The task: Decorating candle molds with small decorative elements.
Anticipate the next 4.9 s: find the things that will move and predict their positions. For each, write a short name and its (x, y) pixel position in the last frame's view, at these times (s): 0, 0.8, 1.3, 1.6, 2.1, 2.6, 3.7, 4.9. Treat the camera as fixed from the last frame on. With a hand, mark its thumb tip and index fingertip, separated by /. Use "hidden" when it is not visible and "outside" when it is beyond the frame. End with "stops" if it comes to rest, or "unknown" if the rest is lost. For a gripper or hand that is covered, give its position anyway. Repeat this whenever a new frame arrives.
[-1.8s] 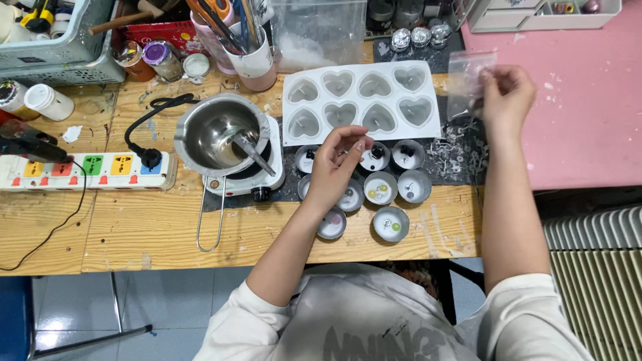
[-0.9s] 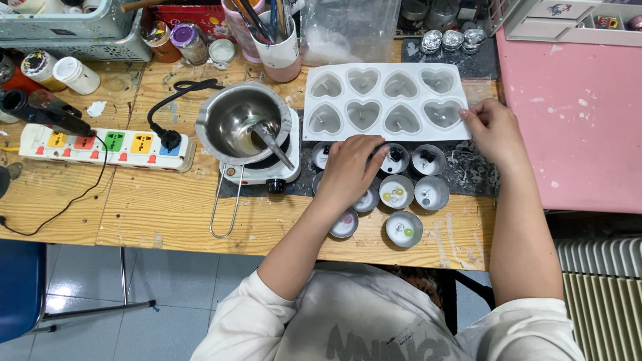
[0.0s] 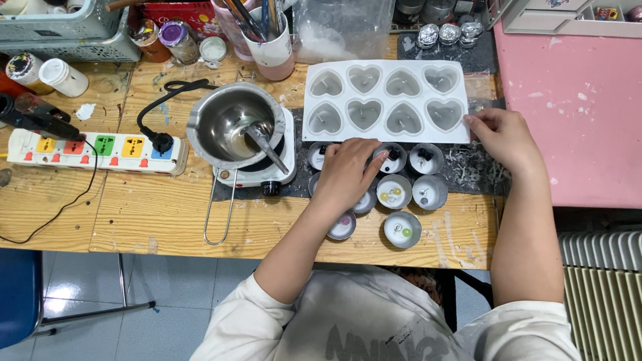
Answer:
metal tweezers: hidden hidden hidden (505, 211) (505, 211) (503, 211) (422, 124) (485, 121)
left hand: (384, 157)/(377, 144) (371, 162)/(377, 140) (373, 163)/(376, 143) (373, 162)/(374, 145) (391, 170)/(397, 152) (422, 182)/(426, 152) (378, 135)/(389, 140) (393, 157)/(404, 152)
right hand: (469, 119)/(473, 122) (464, 125)/(466, 113) (458, 123)/(455, 112) (519, 125)/(520, 118) (489, 215)/(509, 208) (486, 203)/(498, 185) (437, 136)/(442, 132) (461, 128)/(464, 121)

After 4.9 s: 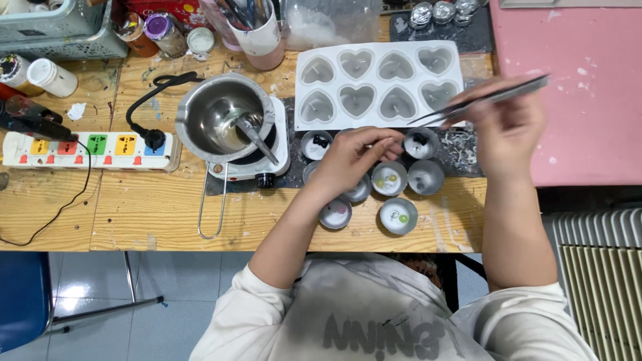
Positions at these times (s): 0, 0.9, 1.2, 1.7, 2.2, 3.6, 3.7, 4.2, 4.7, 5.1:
metal tweezers: (481, 99) (498, 86) (404, 84) (381, 76) (386, 75) (551, 161) (532, 165) (530, 167) (515, 167) (522, 166)
candle wick with metal tab: (356, 101) (356, 101) (356, 101) (356, 101) (359, 100) (516, 153) (499, 161) hidden hidden hidden
left hand: (389, 142)/(401, 137) (412, 149)/(407, 144) (354, 142)/(354, 131) (357, 144)/(357, 134) (358, 144)/(356, 134) (368, 144)/(367, 130) (374, 146)/(376, 132) (383, 153)/(387, 139) (447, 169)/(455, 158) (449, 160)/(451, 158)
right hand: (458, 109)/(461, 102) (486, 84)/(494, 74) (401, 85)/(408, 77) (382, 80)/(393, 74) (389, 80)/(397, 75) (526, 160)/(535, 160) (506, 164)/(519, 159) (501, 169)/(508, 161) stops

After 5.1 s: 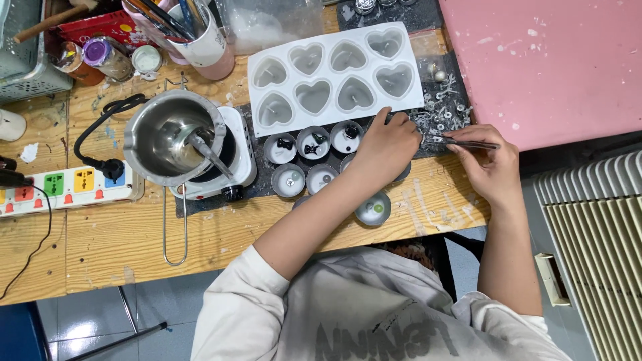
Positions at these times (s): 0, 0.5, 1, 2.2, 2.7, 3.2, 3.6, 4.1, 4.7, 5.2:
metal tweezers: (466, 142) (484, 139) (446, 161) hidden (440, 164) stops
candle wick with metal tab: hidden hidden hidden (344, 131) (369, 139) (372, 147) (349, 140) (309, 102) stops
left hand: (405, 146)/(407, 143) (415, 129)/(416, 131) (416, 128)/(424, 124) (342, 134)/(339, 132) (362, 144)/(365, 131) (359, 159)/(359, 146) (342, 158)/(337, 137) (311, 149)/(304, 134) stops
right hand: (450, 147)/(457, 139) (465, 141)/(476, 134) (450, 159)/(441, 142) (407, 152)/(411, 145) (419, 131)/(422, 118) (381, 150)/(381, 145) (362, 136)/(363, 130) (314, 103)/(312, 96) stops

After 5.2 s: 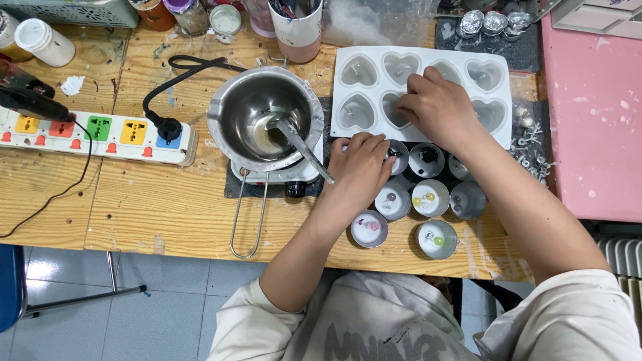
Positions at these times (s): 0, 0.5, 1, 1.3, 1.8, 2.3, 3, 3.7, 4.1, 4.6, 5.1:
metal tweezers: (513, 210) (513, 210) (513, 210) (513, 210) (541, 203) (508, 82) (391, 41) (392, 42) (421, 40) (617, 136) (596, 196)
candle wick with metal tab: (358, 72) (358, 72) (358, 72) (358, 72) (358, 72) (358, 72) (358, 72) (358, 67) (375, 61) (559, 125) hidden
left hand: (392, 161)/(386, 145) (392, 162)/(387, 145) (394, 162)/(389, 142) (396, 163)/(393, 143) (396, 163)/(393, 144) (397, 160)/(394, 141) (397, 159)/(391, 144) (396, 159)/(391, 142) (399, 161)/(393, 143) stops
right hand: (402, 114)/(404, 107) (409, 109)/(410, 100) (537, 137)/(548, 135) (519, 198)/(535, 198) (532, 208)/(547, 207) (520, 82)/(524, 77) (394, 39)/(400, 29) (393, 39)/(400, 32) (427, 36)/(435, 30) (610, 130)/(623, 133) (586, 186)/(595, 187)

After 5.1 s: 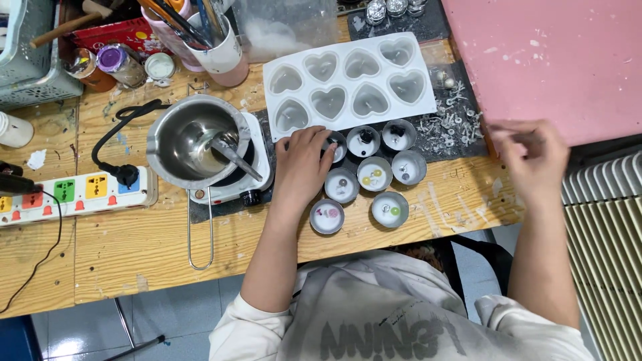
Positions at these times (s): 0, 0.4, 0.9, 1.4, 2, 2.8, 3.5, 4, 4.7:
metal tweezers: (514, 135) (441, 170) (439, 178) stops
candle wick with metal tab: hidden hidden hidden hidden (452, 102) (458, 93) (403, 136) (352, 126) (281, 74)
left hand: (333, 149)/(328, 132) (336, 148)/(332, 132) (414, 145)/(416, 131) (417, 135)/(423, 130) (421, 137)/(418, 140) (420, 138)/(418, 139) (397, 148)/(397, 133) (349, 147)/(341, 122) (334, 137)/(322, 129)
right hand: (503, 128)/(510, 128) (451, 179)/(439, 167) (460, 107)/(454, 93) (453, 105)/(454, 101) (460, 98)/(460, 97) (464, 94)/(467, 92) (415, 135)/(414, 130) (366, 125)/(359, 118) (286, 72)/(287, 67)

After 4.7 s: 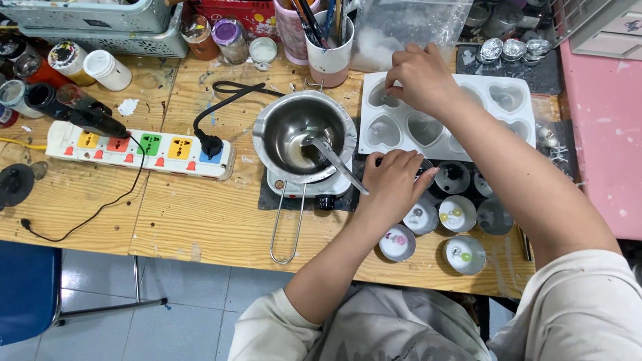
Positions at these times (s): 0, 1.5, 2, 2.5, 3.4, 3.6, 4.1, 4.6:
candle wick with metal tab: (382, 132) (382, 132) (382, 132) (377, 128) (380, 127) (380, 127) (386, 125) (439, 130)
right hand: (391, 94)/(394, 89) (390, 89)/(392, 85) (382, 124)/(385, 119) (389, 131)/(381, 127) (393, 135)/(385, 128) (391, 136)/(386, 130) (396, 129)/(399, 123) (451, 132)/(452, 124)

